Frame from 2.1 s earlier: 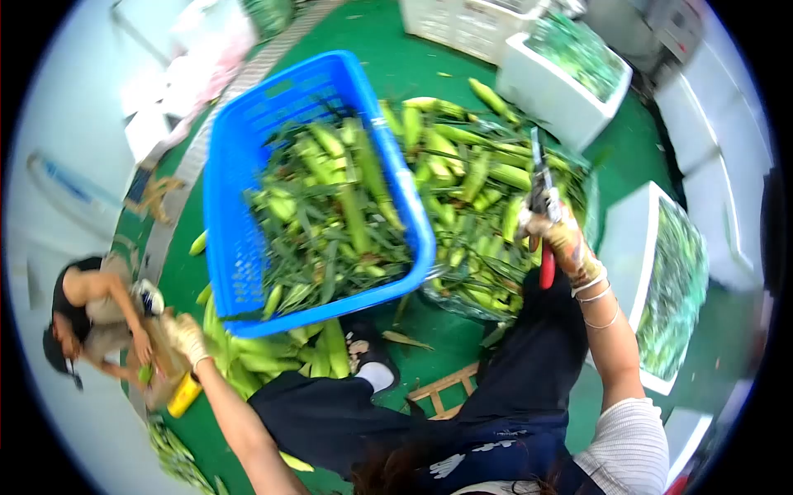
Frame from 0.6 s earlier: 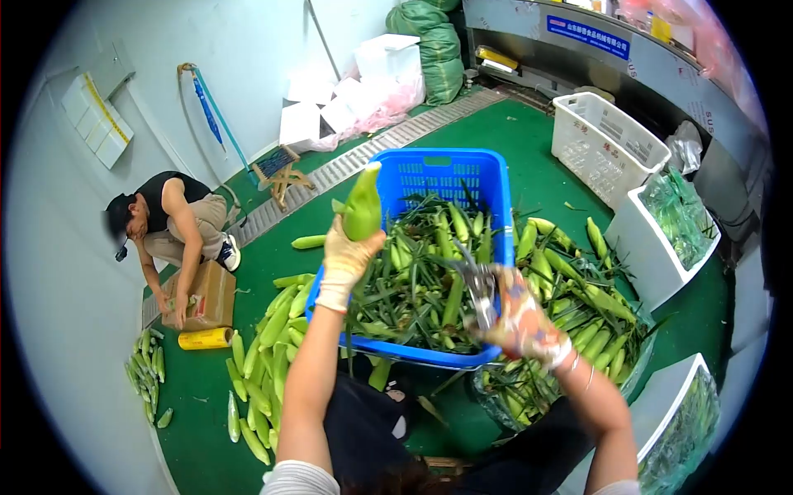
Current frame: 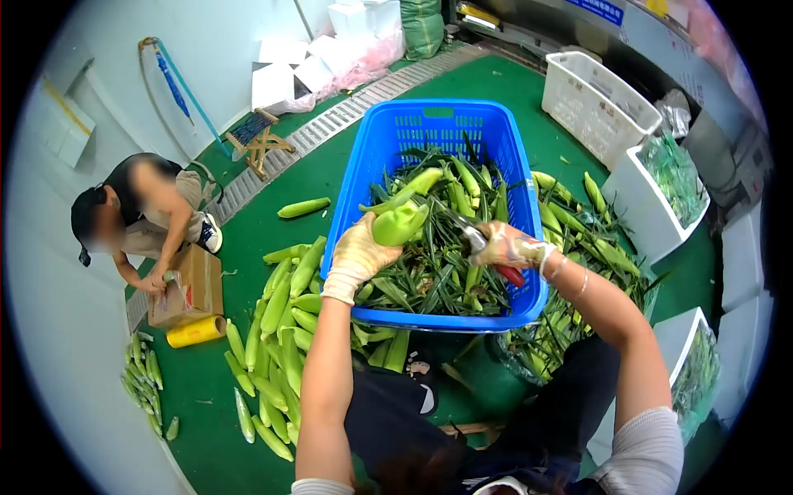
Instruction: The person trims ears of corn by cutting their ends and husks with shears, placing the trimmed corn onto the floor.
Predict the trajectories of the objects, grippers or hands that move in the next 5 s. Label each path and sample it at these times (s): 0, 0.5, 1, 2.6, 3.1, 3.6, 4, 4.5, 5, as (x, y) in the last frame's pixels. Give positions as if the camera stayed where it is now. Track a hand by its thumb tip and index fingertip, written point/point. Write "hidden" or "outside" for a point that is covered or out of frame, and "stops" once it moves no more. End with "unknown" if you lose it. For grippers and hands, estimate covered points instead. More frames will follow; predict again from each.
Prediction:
red-handled pruning shears: (481, 245) (499, 250) (460, 266) hidden (585, 283) (678, 325) (655, 308) (587, 301) (532, 235)
green ear of corn: (396, 225) (444, 222) (375, 206) hidden (289, 268) hidden hidden hidden hidden
long green ear of corn: hidden hidden hidden hidden (599, 291) (599, 291) (610, 288) (583, 267) (504, 206)
left hand: (408, 247)/(390, 220) (430, 236)/(425, 204) (390, 236)/(362, 218) unknown
right hand: (473, 264)/(479, 250) (475, 270)/(483, 244) (454, 293)/(466, 254) unknown

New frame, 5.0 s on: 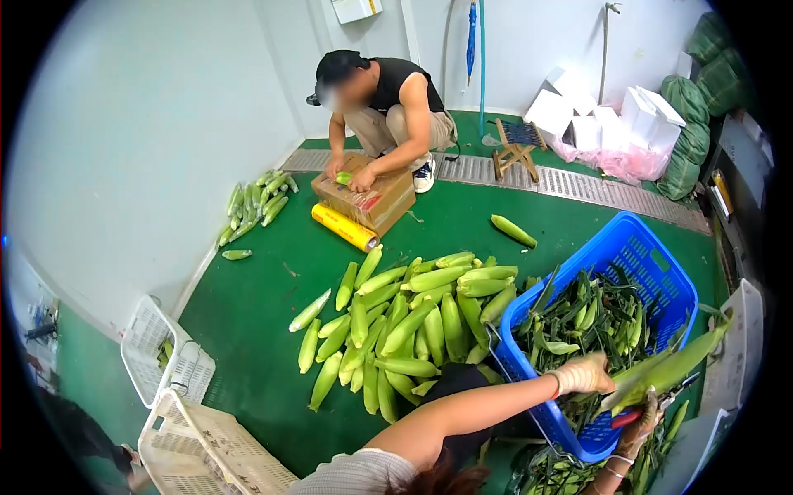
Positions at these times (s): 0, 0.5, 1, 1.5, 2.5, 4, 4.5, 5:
red-handled pruning shears: (650, 406) (621, 407) (595, 420) (595, 398) (576, 460) (595, 419) (609, 387) (610, 388)
long green ear of corn: (663, 371) (624, 346) (600, 297) (584, 301) (592, 316) (603, 312) (602, 319) (602, 324)
left hand: (611, 375)/(604, 364) (643, 318)/(637, 321) (567, 250)/(571, 261) (546, 258)/(548, 266) (569, 270)/(571, 279) (556, 267)/(565, 277) (562, 275)/(571, 285) (570, 279)/(572, 285)
right hand: (652, 397)/(654, 384) (606, 404)/(640, 383) (582, 413)/(605, 410) (575, 395)/(592, 390) (571, 443)/(588, 435) (578, 415)/(604, 411) (592, 383)/(626, 374) (595, 386)/(609, 378)

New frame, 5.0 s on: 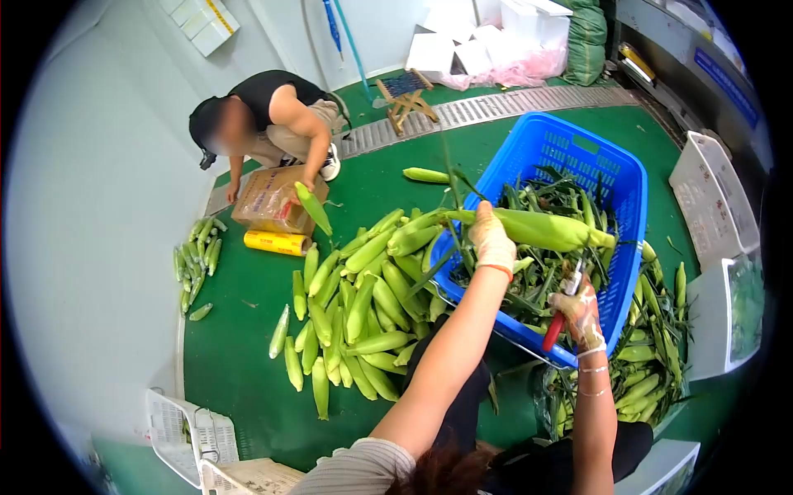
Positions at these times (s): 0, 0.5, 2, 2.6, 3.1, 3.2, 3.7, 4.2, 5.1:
red-handled pruning shears: (570, 291) (623, 307) (591, 297) (570, 292) (643, 375) (663, 393) (683, 415) (679, 405) (581, 270)
long green ear of corn: (535, 230) (520, 233) (549, 265) (517, 285) (378, 239) hidden hidden hidden hidden
leafy green ear of corn: hidden hidden hidden hidden hidden hidden (647, 352) (646, 370) (558, 237)
left hand: (480, 200)/(488, 205) (472, 182)/(484, 195) (542, 292)/(534, 253) (510, 293)/(534, 287) (379, 253)/(361, 243) (388, 224)/(375, 214) (638, 365)/(639, 360) (638, 387)/(625, 393) (556, 215)/(543, 211)
right hand: (551, 295)/(565, 281) (600, 310)/(624, 292) (573, 307)/(578, 291) (557, 311)/(552, 296) (632, 379)/(628, 375) (653, 396)/(649, 391) (684, 414)/(677, 405) (678, 405)/(671, 395) (576, 281)/(594, 262)

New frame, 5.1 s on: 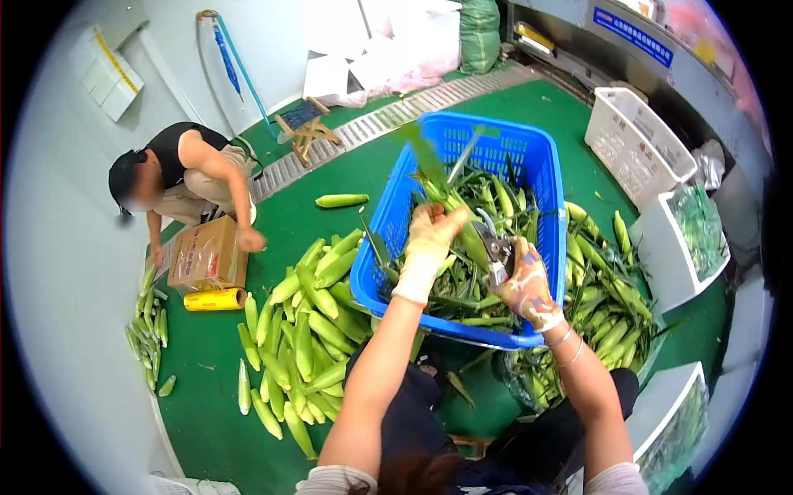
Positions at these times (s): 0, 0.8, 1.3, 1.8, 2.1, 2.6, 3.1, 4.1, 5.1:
red-handled pruning shears: (497, 257) (472, 289) (517, 283) (484, 256) (488, 274) (467, 293) (483, 264) (675, 350) (579, 296)
leafy green ear of corn: (465, 233) (409, 231) (405, 240) (417, 254) (416, 269) (429, 262) (427, 259) hidden hidden
left hand: (456, 213)/(444, 211) (335, 226)/(347, 223) (341, 227)/(349, 229) (355, 212)/(366, 221) (384, 201)/(391, 218) (453, 251)/(439, 234) (434, 277)/(421, 249) (624, 307)/(629, 301) (542, 309)/(530, 269)
right hand: (494, 269)/(508, 245) (449, 302)/(475, 284) (496, 290)/(505, 284) (468, 274)/(488, 260) (472, 289)/(487, 269) (450, 311)/(464, 289) (476, 285)/(486, 280) (668, 350)/(665, 345) (556, 301)/(553, 286)

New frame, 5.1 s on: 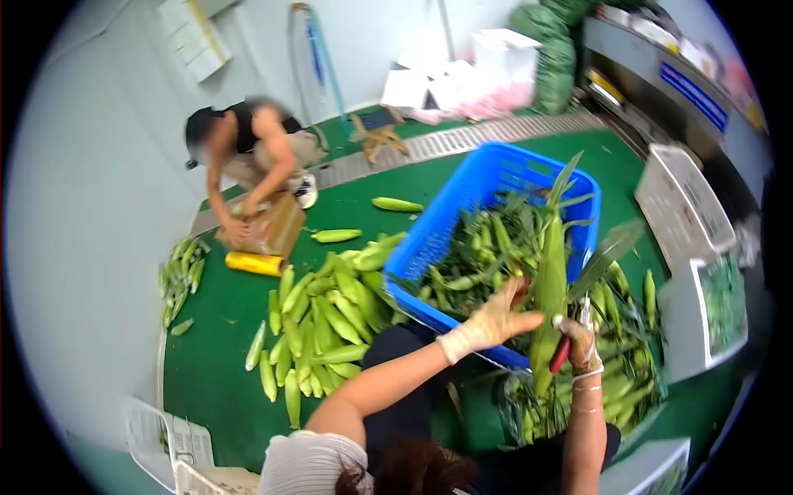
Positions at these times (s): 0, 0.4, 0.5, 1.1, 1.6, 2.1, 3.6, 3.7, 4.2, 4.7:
red-handled pruning shears: (579, 322) (494, 236) (500, 224) (462, 297) (456, 277) (497, 277) (506, 288) (512, 286) (471, 305) (536, 293)
thick green ear of corn: (549, 291) (462, 268) (449, 261) (386, 229) (407, 236) (434, 247) (464, 269) (443, 264) (409, 287) (333, 267)
left hand: (541, 321)/(539, 285) (453, 221)/(456, 239) (430, 214)/(438, 230) (328, 224)/(338, 224) (350, 223)/(359, 226) (396, 205)/(412, 212) (465, 285)/(459, 248) (457, 277)/(452, 245) (409, 292)/(443, 281) (345, 264)/(347, 250)
right hand: (556, 321)/(558, 308) (475, 239)/(482, 230) (483, 228)/(493, 216) (441, 304)/(472, 288) (443, 288)/(456, 279) (473, 286)/(494, 259) (491, 304)/(505, 299) (494, 304)/(504, 307) (453, 326)/(451, 299) (526, 297)/(524, 302)

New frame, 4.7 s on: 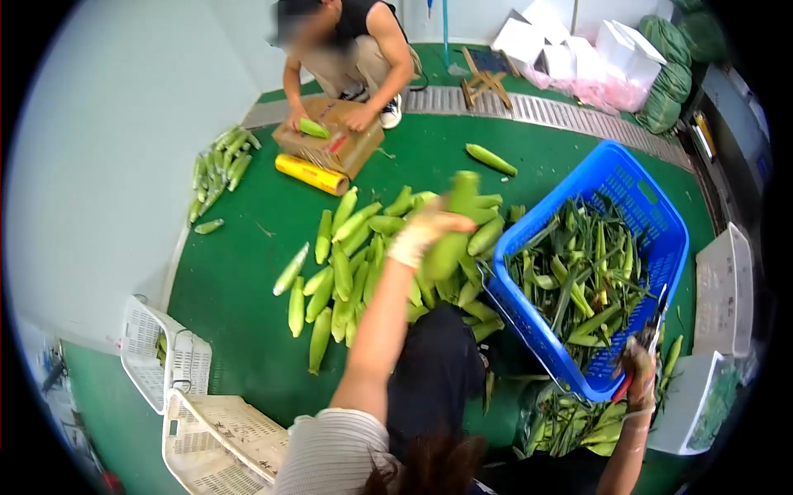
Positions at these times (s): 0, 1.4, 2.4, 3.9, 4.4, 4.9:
red-handled pruning shears: (644, 344) outside (612, 441) (622, 340) (666, 324) (626, 333)
green ear of corn with stalk: hidden hidden hidden (595, 247) (642, 276) (608, 245)
left hand: (471, 233)/(472, 213) (406, 341)/(410, 337) (568, 387)/(571, 386) (554, 193)/(561, 204) (620, 240)/(608, 253) (556, 198)/(571, 205)
right hand: (637, 345)/(629, 346) outside/(609, 486) (608, 434)/(608, 443) (628, 326)/(618, 319) (675, 314)/(670, 299) (616, 331)/(622, 328)

